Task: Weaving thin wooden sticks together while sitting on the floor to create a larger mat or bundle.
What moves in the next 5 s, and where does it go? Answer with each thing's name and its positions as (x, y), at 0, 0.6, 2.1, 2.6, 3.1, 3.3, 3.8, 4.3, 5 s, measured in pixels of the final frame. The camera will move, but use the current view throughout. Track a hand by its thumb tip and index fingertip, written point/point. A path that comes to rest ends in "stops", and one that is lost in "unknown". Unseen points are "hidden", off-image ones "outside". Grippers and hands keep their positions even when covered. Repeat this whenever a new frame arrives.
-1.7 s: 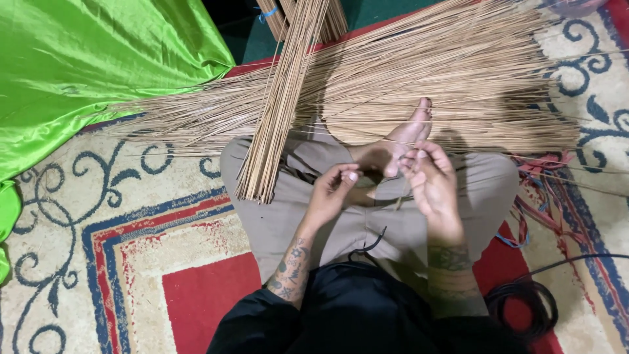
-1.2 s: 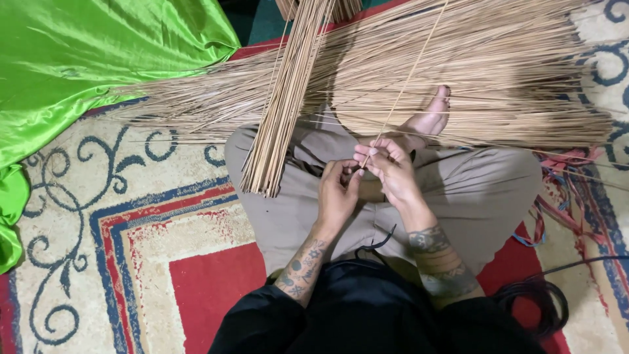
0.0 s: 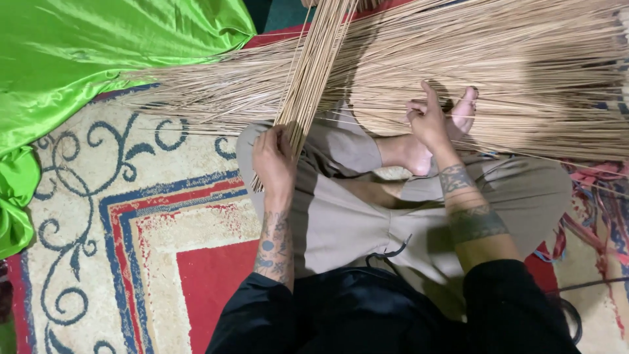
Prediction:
thin wooden stick: hidden (497, 140) (456, 183) (448, 182) (422, 175) (385, 174) (332, 163) (312, 157) (255, 166)
left hand: (283, 137)/(284, 129) (348, 152)/(343, 140) (386, 170)/(387, 173) (391, 176)/(389, 167) (359, 165)/(367, 158) (389, 177)/(397, 174) (380, 171)/(380, 165) (344, 158)/(354, 153) (361, 161)/(360, 158)
right hand: (412, 114)/(423, 82) (580, 138)/(590, 124) (422, 170)/(418, 168) (421, 173)/(418, 173) (424, 176)/(423, 171) (408, 178)/(407, 174) (417, 174)/(415, 172) (436, 171)/(440, 158) (450, 164)/(454, 158)

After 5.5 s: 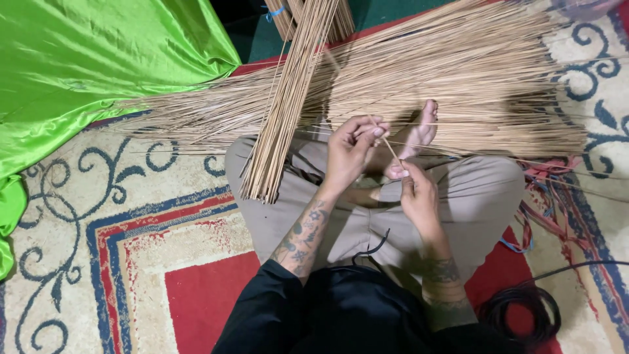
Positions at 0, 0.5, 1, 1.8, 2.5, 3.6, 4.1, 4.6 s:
thin wooden stick: (352, 93) (436, 78) (353, 74) hidden hidden hidden hidden hidden
thin wooden stick: hidden hidden hidden hidden (398, 157) (358, 169) (349, 167) (338, 164)
left hand: (380, 129)/(377, 116) (381, 169)/(387, 172) (321, 159)/(322, 151) (285, 152)/(283, 146) (351, 157)/(353, 160) (353, 166)/(356, 169) (330, 159)/(335, 156) (352, 170)/(354, 162)
right hand: (408, 176)/(401, 163) (392, 153)/(386, 145) (337, 124)/(337, 112) (395, 138)/(391, 134) (362, 161)/(362, 154) (375, 173)/(372, 174) (373, 182)/(369, 177) (379, 179)/(375, 177)

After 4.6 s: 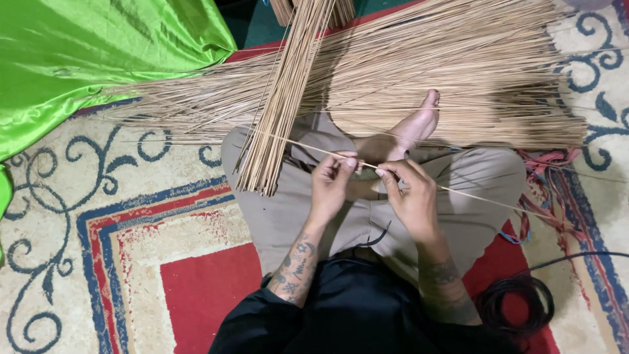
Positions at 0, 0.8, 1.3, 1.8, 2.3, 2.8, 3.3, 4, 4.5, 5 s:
thin wooden stick: (339, 155) (313, 149) (292, 144) (264, 139) (246, 130) (248, 146) (241, 133) (465, 112) (431, 91) (282, 81)
left hand: (353, 161)/(355, 153) (332, 153)/(333, 147) (314, 146)/(321, 140) (340, 156)/(347, 151) (336, 159)/(341, 145) (341, 166)/(348, 152) (341, 159)/(340, 150) (376, 175)/(376, 160) (369, 183)/(376, 187) (272, 151)/(273, 144)
right hand: (382, 171)/(378, 169) (393, 163)/(395, 162) (388, 165)/(394, 164) (380, 166)/(386, 168) (380, 169)/(382, 170) (388, 167)/(386, 172) (383, 168)/(384, 168) (443, 142)/(442, 123) (422, 108)/(421, 96) (350, 127)/(347, 118)

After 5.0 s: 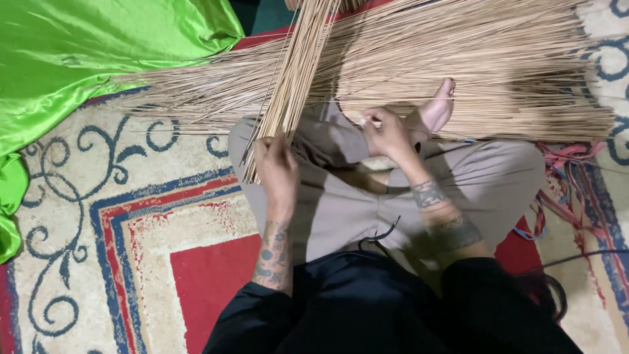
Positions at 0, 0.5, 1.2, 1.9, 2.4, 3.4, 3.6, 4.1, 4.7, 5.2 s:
thin wooden stick: hidden hidden (383, 155) (344, 152) (339, 146) (333, 133) (304, 131) (260, 138) (450, 144) (466, 90)
left hand: (284, 144)/(285, 137) (313, 143)/(305, 132) (269, 123)/(281, 124) (326, 142)/(334, 142) (369, 163)/(375, 152) (379, 169)/(380, 154) (344, 151)/(346, 145) (343, 160)/(344, 153) (326, 159)/(318, 135) (391, 183)/(399, 176)
right hand: (363, 123)/(361, 114) (409, 122)/(400, 114) (399, 161)/(396, 160) (387, 174)/(391, 171) (390, 172)/(389, 173) (388, 174)/(388, 176) (388, 175)/(391, 171) (399, 173)/(396, 173) (462, 166)/(459, 161) (434, 147)/(435, 137)

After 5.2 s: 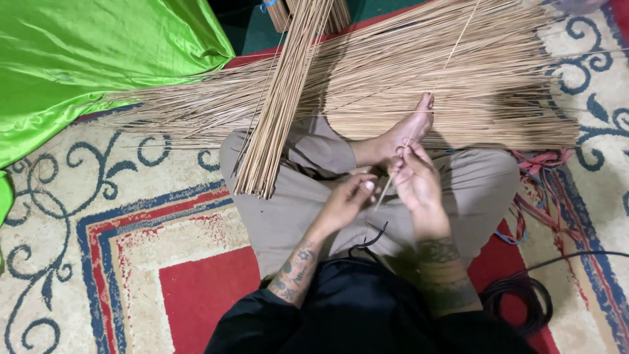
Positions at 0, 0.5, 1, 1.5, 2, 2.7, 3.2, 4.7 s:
thin wooden stick: (432, 96) (455, 90) (367, 42) (290, 34) hidden hidden hidden hidden
thin wooden stick: hidden hidden hidden hidden hidden (417, 83) (423, 150) (440, 168)
left hand: (370, 186)/(378, 179) (319, 207)/(331, 204) (332, 146)/(336, 133) (281, 81)/(280, 68) (350, 142)/(348, 123) (327, 112)/(331, 106) (359, 150)/(364, 143) (348, 138)/(355, 140)
right hand: (408, 150)/(408, 140) (529, 29)/(521, 16) (357, 94)/(333, 94) (360, 142)/(359, 134) (379, 136)/(377, 133) (367, 146)/(364, 140) (452, 143)/(436, 137) (383, 147)/(376, 139)

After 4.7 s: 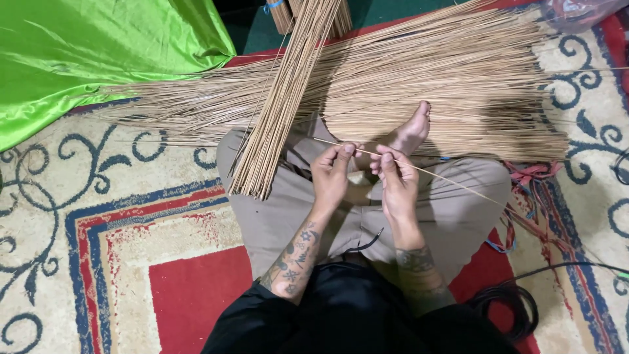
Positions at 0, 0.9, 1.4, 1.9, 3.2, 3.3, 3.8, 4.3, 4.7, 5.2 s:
thin wooden stick: (442, 178) (425, 173) (439, 171) (402, 155) (365, 161) (346, 158) (277, 145) (287, 118) (372, 114) (438, 90)
left hand: (352, 145)/(359, 147) (360, 152)/(364, 156) (351, 162)/(359, 160) (244, 139)/(252, 135) (360, 157)/(369, 158) (351, 155)/(360, 155) (286, 144)/(291, 139) (331, 150)/(337, 153) (402, 170)/(406, 172) (372, 193)/(383, 189)
right hand: (385, 155)/(379, 147) (387, 158)/(381, 156) (386, 157)/(379, 159) (518, 157)/(502, 151) (391, 162)/(388, 155) (398, 162)/(392, 153) (444, 154)/(438, 149) (435, 159)/(439, 153) (393, 134)/(384, 112) (471, 37)/(461, 26)

